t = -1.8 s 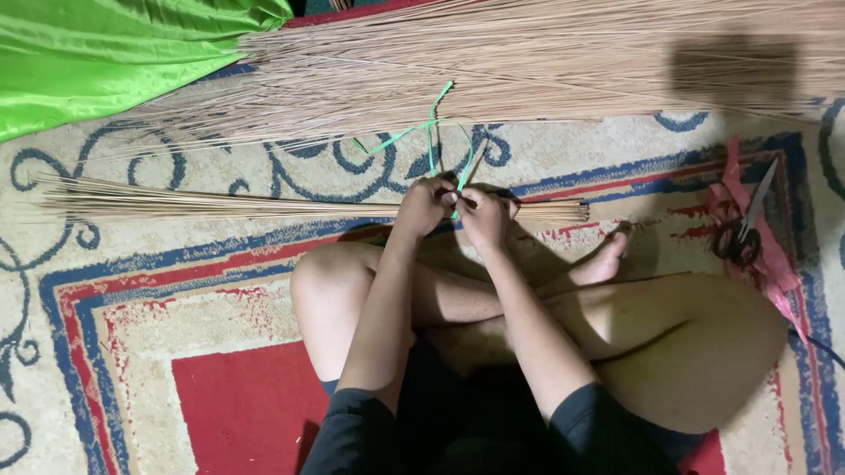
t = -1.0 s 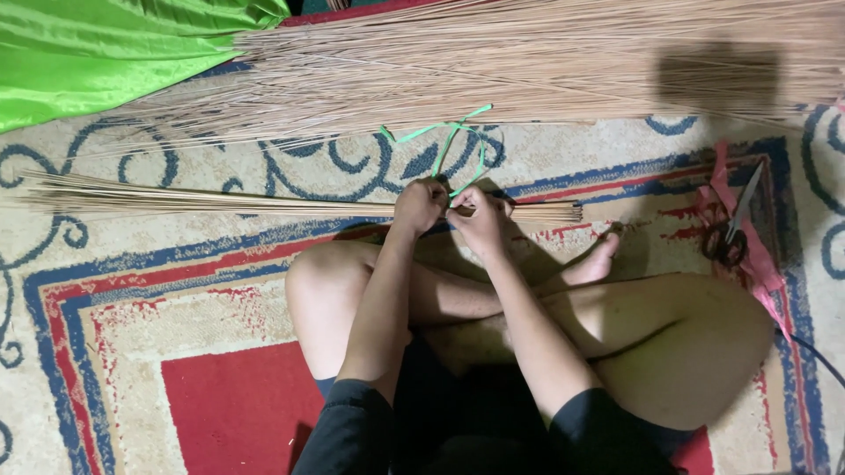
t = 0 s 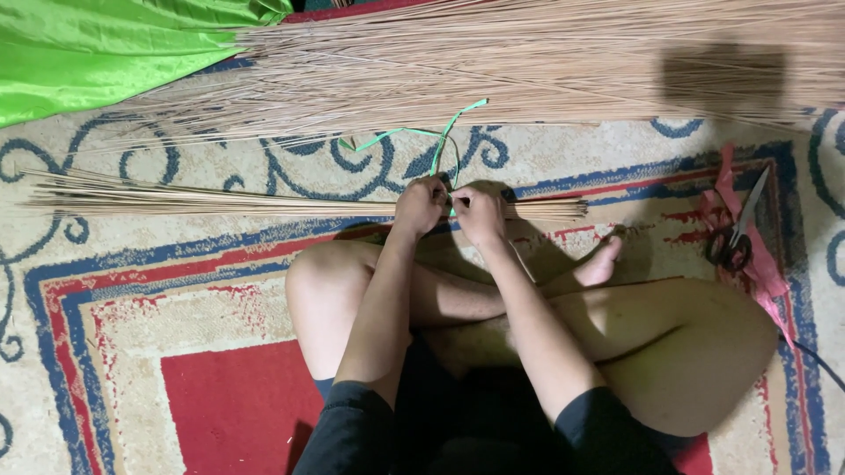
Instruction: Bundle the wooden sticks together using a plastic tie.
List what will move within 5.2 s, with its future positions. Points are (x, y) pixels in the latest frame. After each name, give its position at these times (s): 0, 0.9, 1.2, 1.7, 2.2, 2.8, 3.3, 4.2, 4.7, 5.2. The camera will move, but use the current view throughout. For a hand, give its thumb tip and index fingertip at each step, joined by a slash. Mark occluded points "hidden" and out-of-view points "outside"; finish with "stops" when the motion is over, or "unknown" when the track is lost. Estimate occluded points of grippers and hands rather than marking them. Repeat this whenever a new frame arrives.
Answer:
green plastic tie: (450, 191) (450, 196) (447, 193) (450, 207) stops
left hand: (445, 193)/(444, 196) (443, 194)/(446, 196) (446, 197)/(446, 198) (440, 195)/(442, 197) (442, 190)/(445, 190) (427, 186)/(431, 188) (442, 198)/(438, 191) (445, 192)/(436, 202) stops
right hand: (451, 200)/(449, 195) (449, 199)/(457, 197) (451, 209)/(455, 209) (496, 208)/(510, 214) (489, 215)/(486, 213) (502, 234)/(498, 234) (457, 227)/(464, 214) (455, 210)/(459, 209) (456, 212)/(456, 212) (524, 215)/(527, 182)

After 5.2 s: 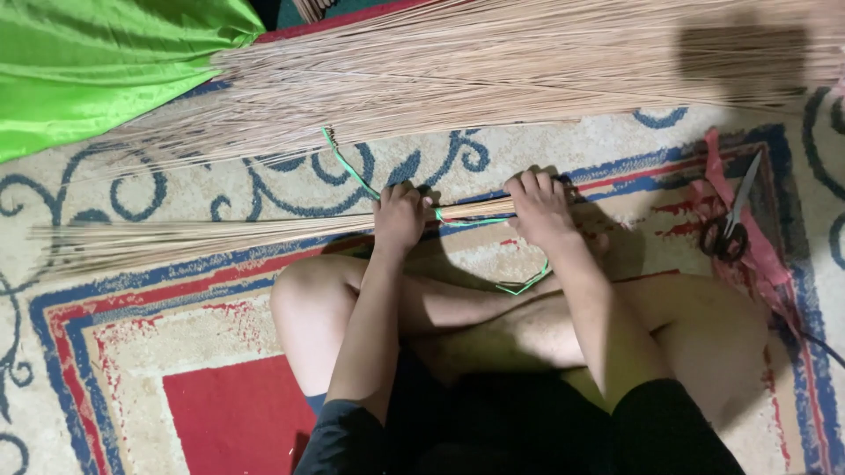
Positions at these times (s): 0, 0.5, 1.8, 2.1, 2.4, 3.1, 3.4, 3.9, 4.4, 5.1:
green plastic tie: (438, 215) (430, 208) (417, 219) (420, 221) (419, 227) (421, 230) (425, 232) (423, 234) (423, 226) (416, 225)
left hand: (429, 201)/(416, 204) (413, 224)/(398, 206) (390, 212)/(383, 223) (401, 230)/(384, 218) (391, 230)/(385, 234) (381, 226)/(382, 231) (388, 230)/(385, 232) (390, 220)/(383, 230) (384, 212)/(386, 227) (386, 212)/(377, 226)
right hand: (511, 223)/(511, 190) (524, 212)/(525, 190) (584, 185)/(580, 160) (590, 189)/(595, 169) (648, 185)/(589, 172) (632, 184)/(566, 164) (674, 171)/(583, 156) (620, 168)/(546, 188) (634, 170)/(601, 169) (606, 224)/(603, 221)

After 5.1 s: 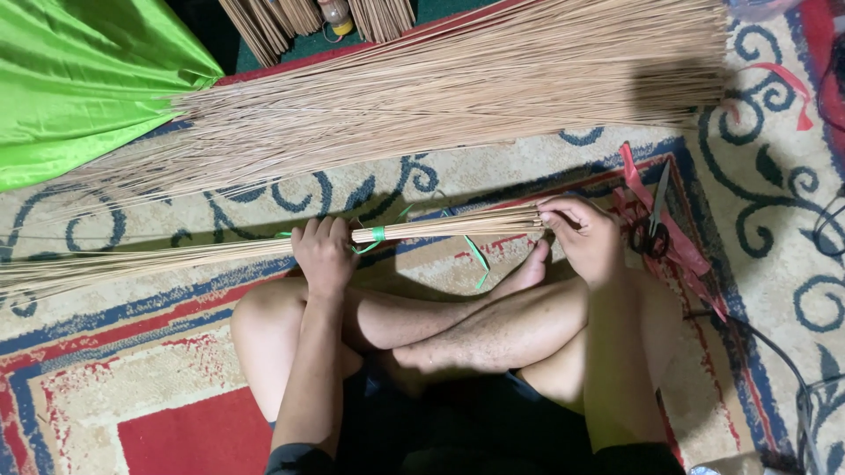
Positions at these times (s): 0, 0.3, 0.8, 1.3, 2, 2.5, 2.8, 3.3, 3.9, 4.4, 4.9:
right hand: (544, 215)/(540, 212) (542, 216)/(538, 212) (532, 217)/(530, 211) (530, 217)/(531, 211) (528, 211)/(528, 206) (532, 205)/(533, 198) (526, 216)/(525, 209) (520, 218)/(521, 210) (537, 208)/(536, 201) (580, 175)/(520, 167) (575, 174)/(528, 169)

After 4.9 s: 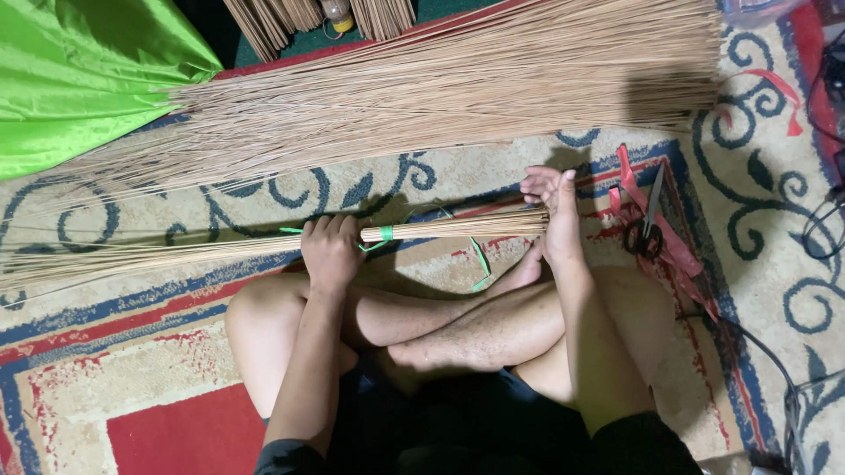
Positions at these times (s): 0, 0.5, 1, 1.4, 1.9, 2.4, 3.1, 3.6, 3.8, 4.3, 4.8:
slim bundle of wooden sticks: (267, 244) (278, 244) (277, 231) (279, 231) (282, 242) stops
left hand: (357, 226)/(350, 237) (363, 230)/(349, 241) (380, 234)/(357, 234) (365, 230)/(363, 213) (377, 243)/(357, 243) (372, 243)/(355, 241) (370, 242)/(355, 241) (372, 236)/(353, 239) (371, 237)/(353, 242) (373, 238)/(356, 240) (365, 233)/(357, 237)
right hand: (575, 173)/(529, 168) (591, 170)/(543, 165) (571, 161)/(515, 167) (572, 164)/(527, 182) (593, 162)/(530, 156) (546, 177)/(490, 195) (563, 163)/(509, 184) (606, 158)/(549, 159) (597, 162)/(540, 164) (568, 162)/(526, 170) (565, 158)/(524, 167)

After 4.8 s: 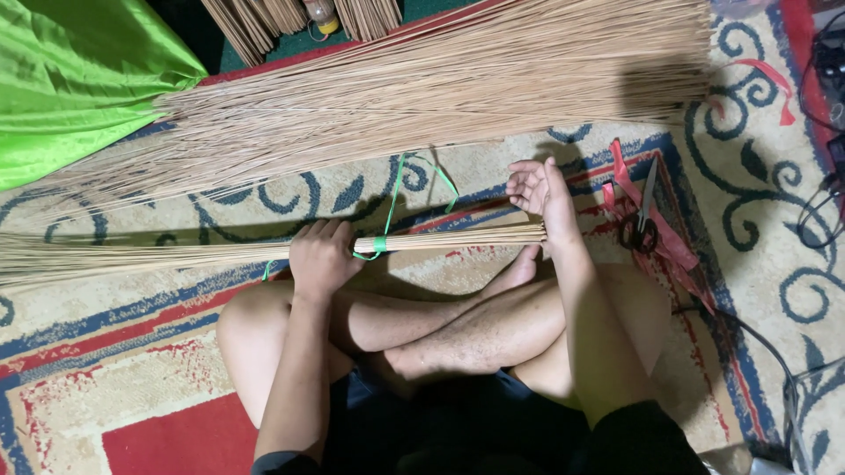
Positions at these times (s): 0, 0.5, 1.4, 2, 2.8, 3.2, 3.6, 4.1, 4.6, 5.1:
left hand: (354, 239)/(346, 243) (355, 249)/(347, 242) (341, 237)/(344, 244) (358, 235)/(348, 244) (349, 233)/(349, 242) (341, 234)/(346, 243) (332, 230)/(338, 236) (332, 234)/(337, 237) (344, 236)/(348, 244) (348, 235)/(351, 239)
right hand: (553, 158)/(512, 167) (557, 167)/(507, 176) (575, 170)/(512, 175) (563, 172)/(512, 180) (558, 166)/(524, 175) (541, 166)/(503, 172) (513, 212)/(503, 200) (508, 211)/(501, 190) (558, 172)/(514, 163) (547, 168)/(511, 174)

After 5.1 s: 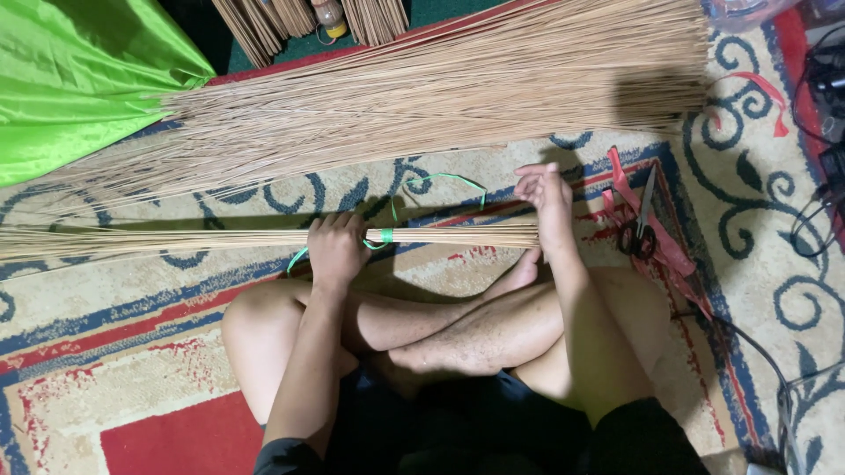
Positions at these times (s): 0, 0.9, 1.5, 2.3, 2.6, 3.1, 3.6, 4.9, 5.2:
slim bundle of wooden sticks: (267, 237) (275, 232) (285, 222) (284, 224) (278, 221) stops
green plastic tie: (387, 236) (415, 230) (410, 223) (414, 224) (414, 217) (411, 210) (409, 216) (412, 219) (414, 224)
left hand: (356, 228)/(359, 232) (385, 251)/(386, 259) (395, 249)/(401, 252) (403, 255)/(409, 252) (405, 230)/(407, 231) (405, 217)/(410, 221) (394, 201)/(399, 208) (395, 207)/(403, 216) (405, 238)/(406, 238)
right hand: (555, 164)/(518, 170) (415, 228)/(423, 214) (412, 204)/(415, 212) (418, 196)/(411, 209) (410, 196)/(409, 199) (410, 197)/(407, 195) (412, 202)/(406, 193) (409, 213)/(410, 210) (417, 214)/(412, 211)

